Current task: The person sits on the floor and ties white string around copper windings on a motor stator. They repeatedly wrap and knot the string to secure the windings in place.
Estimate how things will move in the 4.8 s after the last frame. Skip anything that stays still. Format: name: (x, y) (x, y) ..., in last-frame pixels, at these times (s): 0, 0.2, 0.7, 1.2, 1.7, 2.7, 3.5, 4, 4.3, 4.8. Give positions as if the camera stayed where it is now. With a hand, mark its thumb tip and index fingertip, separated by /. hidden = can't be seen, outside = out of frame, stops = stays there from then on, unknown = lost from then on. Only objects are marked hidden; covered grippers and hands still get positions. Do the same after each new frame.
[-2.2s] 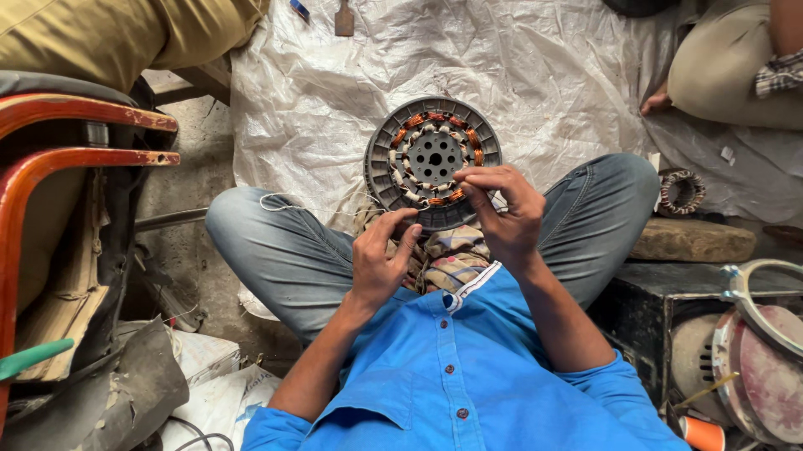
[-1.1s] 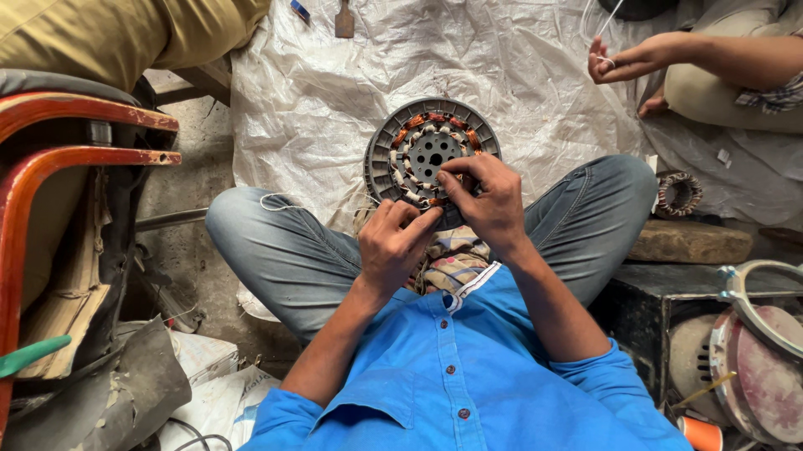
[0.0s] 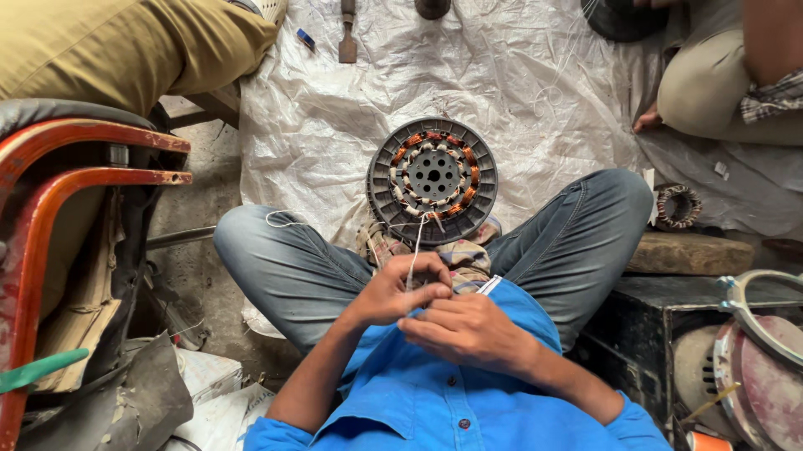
white string: (413, 266) (426, 267) (411, 249) (495, 210) (493, 211) (481, 221) (479, 211) (452, 273) (482, 299) (449, 252)
left hand: (446, 289)/(446, 283) (432, 307)/(433, 301) (397, 302)/(412, 306) (405, 278)/(418, 264) (398, 278)/(412, 260) (415, 288)/(428, 274) (407, 284)/(418, 270) (399, 277)/(415, 267) (410, 282)/(421, 263) (421, 293)/(431, 258)
right hand: (412, 338)/(402, 324) (450, 290)/(453, 276) (468, 261)/(467, 252) (644, 180)/(669, 169) (645, 196)/(629, 209) (504, 230)/(524, 183) (478, 234)/(492, 209) (486, 361)/(486, 340) (633, 442)/(615, 431) (489, 261)/(498, 244)

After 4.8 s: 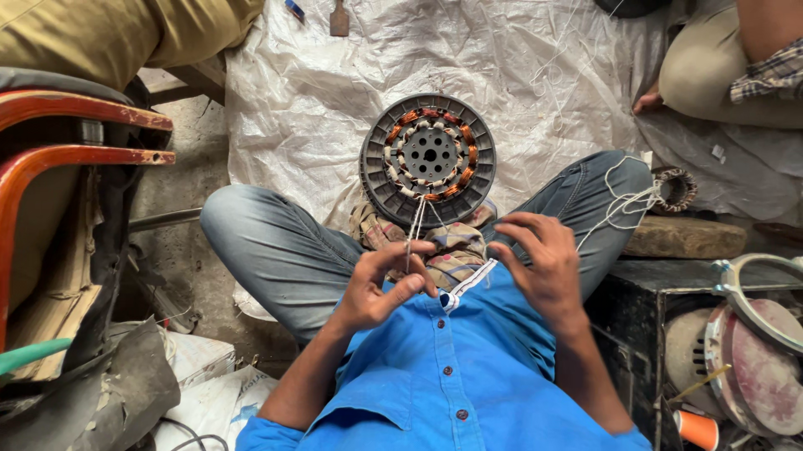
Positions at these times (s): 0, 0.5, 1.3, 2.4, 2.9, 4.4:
white string: (449, 241) (447, 224) (458, 237) (433, 200) (435, 191) (422, 240)
left hand: (420, 282)/(431, 247) (419, 256)/(431, 245) (414, 201)/(419, 189) (418, 192)/(420, 178) (421, 206)/(421, 185) (422, 202)/(425, 186)
right hand: (490, 250)/(499, 233) (449, 238)/(456, 234) (511, 272)/(507, 280) (433, 212)/(432, 201) (432, 218)/(436, 209) (423, 290)/(426, 287)

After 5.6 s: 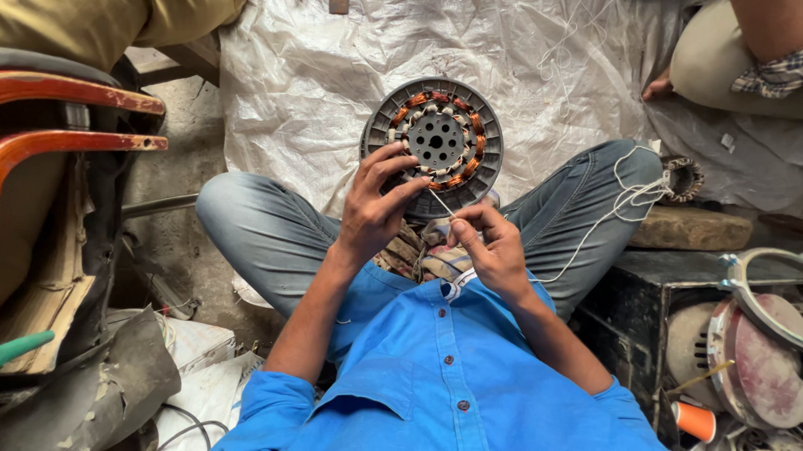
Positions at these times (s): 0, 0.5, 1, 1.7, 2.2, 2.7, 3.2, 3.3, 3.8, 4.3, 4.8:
white string: (445, 209) (432, 222) (480, 239) (477, 241) (454, 261) (473, 268) (397, 219) (399, 226) (449, 220) (431, 257) (423, 210)
left hand: (411, 192)/(425, 180) (412, 192)/(423, 184) (435, 241)/(447, 228) (425, 256)/(431, 236) (441, 275)/(439, 266) (431, 286)/(417, 235) (266, 222)/(287, 221) (271, 230)/(286, 232) (356, 263)/(343, 243) (426, 304)/(426, 272) (351, 233)/(325, 207)
right hand: (456, 225)/(451, 222) (439, 244)/(431, 241) (443, 266)/(442, 261) (531, 233)/(532, 224) (468, 263)/(470, 254) (445, 264)/(446, 254) (495, 229)/(498, 222) (492, 229)/(495, 222) (481, 235)/(484, 223) (431, 288)/(433, 277) (479, 242)/(482, 231)

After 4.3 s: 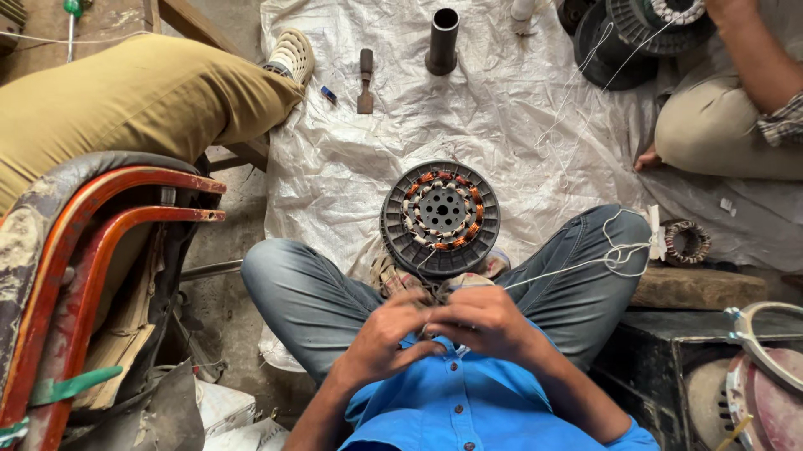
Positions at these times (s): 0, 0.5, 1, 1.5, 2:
white string: (433, 301) (423, 258) (386, 262) (365, 277) (367, 265)
left hand: (430, 346)/(430, 316) (360, 281)/(337, 259) (245, 273)/(270, 270) (429, 311)/(426, 306) (349, 266)/(325, 249)
right hand: (434, 329)/(435, 318) (476, 285)/(477, 274) (500, 258)/(502, 250) (455, 296)/(457, 285) (477, 286)/(479, 275)

